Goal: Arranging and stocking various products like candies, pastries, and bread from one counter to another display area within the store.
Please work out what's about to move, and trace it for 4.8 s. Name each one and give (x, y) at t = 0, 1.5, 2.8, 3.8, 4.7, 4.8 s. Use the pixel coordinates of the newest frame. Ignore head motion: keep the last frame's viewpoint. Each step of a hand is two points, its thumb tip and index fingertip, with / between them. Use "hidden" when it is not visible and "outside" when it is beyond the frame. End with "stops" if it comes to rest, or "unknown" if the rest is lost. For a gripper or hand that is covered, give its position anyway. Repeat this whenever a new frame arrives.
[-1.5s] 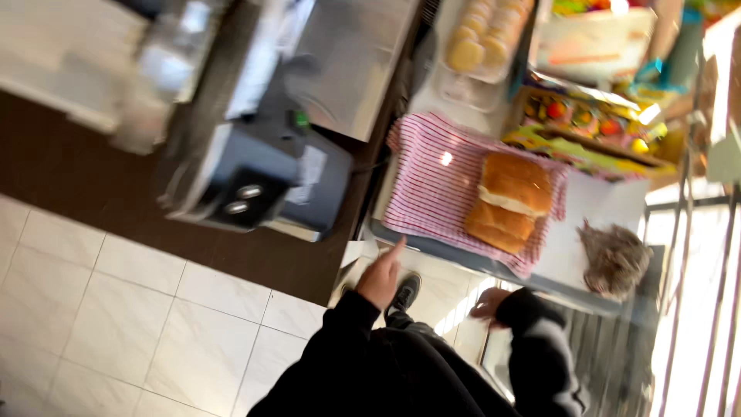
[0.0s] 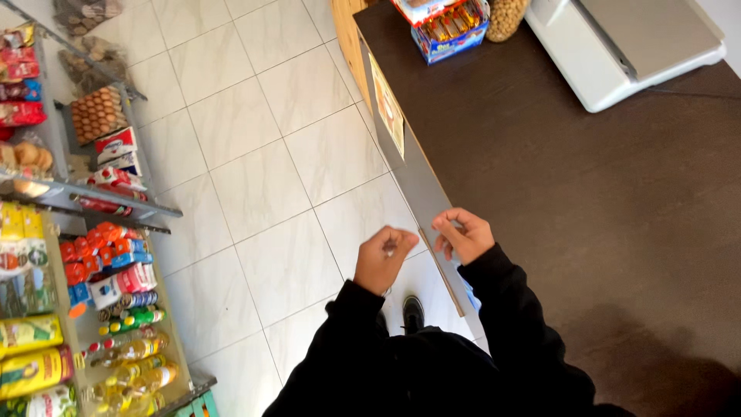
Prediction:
Kinder egg display tray: (426, 6) outside outside outside outside outside
blue box of gold-wrapped chocolates: (449, 25) (453, 49) (418, 35) (429, 6) (430, 25) (427, 15)
left hand: (417, 235)/(405, 246) outside outside outside outside/(392, 11) outside/(396, 10)
right hand: (438, 217)/(436, 220) (455, 66)/(462, 75) (451, 40)/(452, 40) (456, 7)/(473, 20) (458, 31)/(457, 29) (461, 31)/(458, 32)

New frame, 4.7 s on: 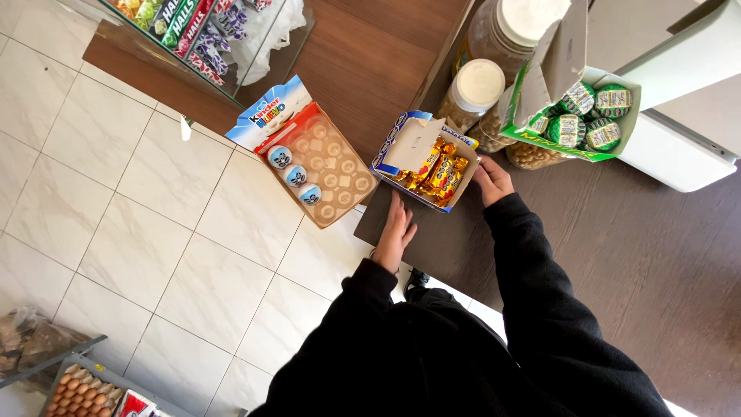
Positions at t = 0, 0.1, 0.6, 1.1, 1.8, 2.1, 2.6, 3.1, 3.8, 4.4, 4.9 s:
blue box of gold-wrapped chocolates: (427, 163) (426, 165) (448, 220) (456, 234) (585, 339) outside outside outside outside outside outside
colorful La Yapa candy box: (459, 138) (461, 141) (510, 226) hidden hidden hidden hidden hidden hidden hidden hidden
left hand: (398, 208)/(393, 193) (398, 201)/(394, 187) (411, 229)/(410, 218) (433, 214)/(431, 204) (647, 336)/(617, 290) outside outside outside outside outside outside
right hand: (473, 162)/(465, 156) (477, 161)/(466, 156) (502, 204)/(478, 212) (501, 213)/(460, 205) (619, 355)/(597, 308) outside outside outside outside outside outside

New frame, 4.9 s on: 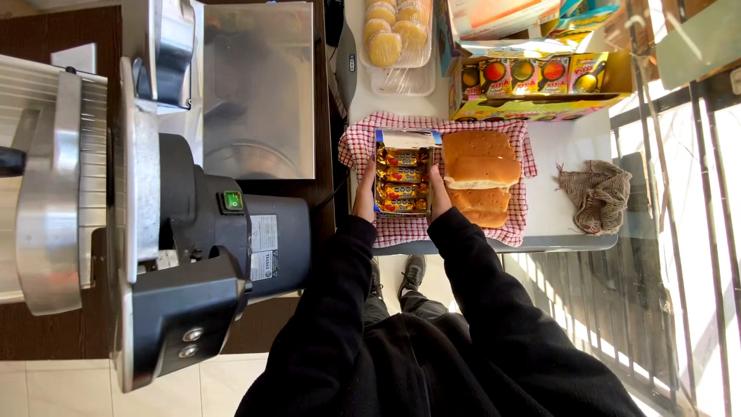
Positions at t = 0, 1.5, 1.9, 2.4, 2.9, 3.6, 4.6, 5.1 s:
left hand: (375, 164)/(370, 154) (236, 367)/(253, 324) outside outside outside outside outside outside
right hand: (430, 153)/(430, 156) (274, 329)/(269, 330) (97, 404)/(106, 410) outside outside outside outside outside

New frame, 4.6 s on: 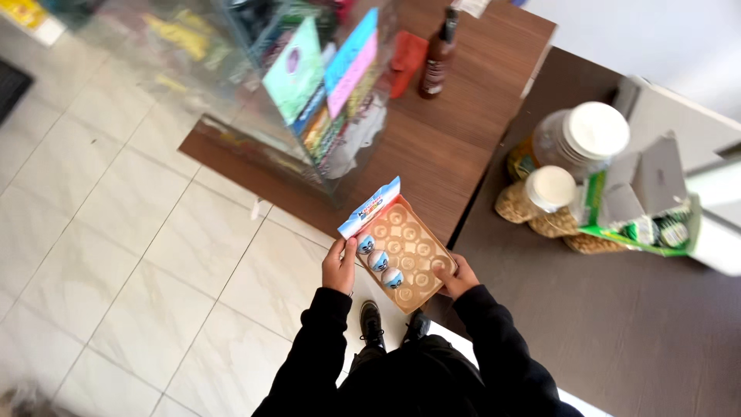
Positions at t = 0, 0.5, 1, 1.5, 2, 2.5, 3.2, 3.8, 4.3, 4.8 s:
Kinder egg display tray: (401, 249) (452, 260) (472, 293) (529, 325) (631, 368) (648, 382) outside outside outside outside
left hand: (352, 238)/(352, 230) (409, 241)/(411, 227) (442, 242)/(443, 235) (511, 267)/(507, 269) (587, 327)/(582, 308) (621, 323)/(616, 307) outside outside outside outside
right hand: (432, 264)/(445, 251) (486, 291)/(496, 271) (490, 335)/(503, 318) (542, 381)/(548, 353) (665, 398)/(677, 391) (686, 409)/(682, 401) outside outside outside outside

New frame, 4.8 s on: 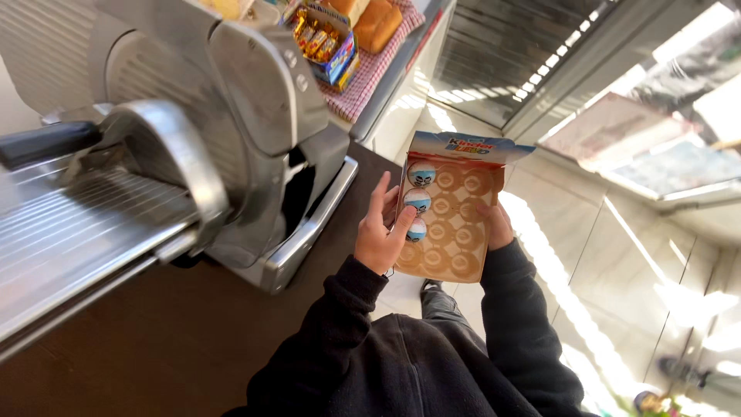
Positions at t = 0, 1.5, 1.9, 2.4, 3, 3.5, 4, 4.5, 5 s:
Kinder egg display tray: (449, 215) outside outside outside outside outside stops
left hand: (413, 208)/(390, 176) outside/(399, 9) (434, 6)/(395, 9) outside (427, 11)/(426, 13) (420, 3)/(420, 5) (427, 11)/(420, 5) (417, 3)/outside (419, 83)/(412, 71)
right hand: (472, 203)/(470, 179) outside outside outside outside outside outside outside (414, 79)/(401, 84)

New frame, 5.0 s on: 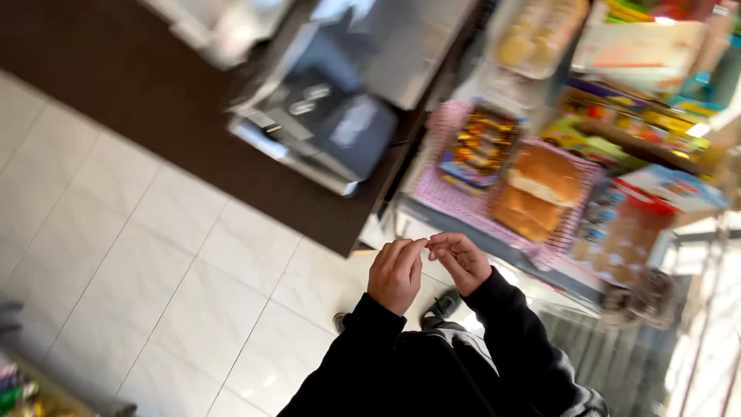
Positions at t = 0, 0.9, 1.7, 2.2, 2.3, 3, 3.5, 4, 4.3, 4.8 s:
green Mentitas display box: hidden hidden outside outside outside outside outside outside outside (31, 116)
left hand: (415, 251)/(427, 243) (116, 236)/(103, 215) outside outside outside outside outside outside outside (38, 85)/(64, 83)
right hand: (437, 251)/(431, 237) (127, 226)/(112, 227) outside outside outside outside outside outside outside (15, 145)/(54, 145)

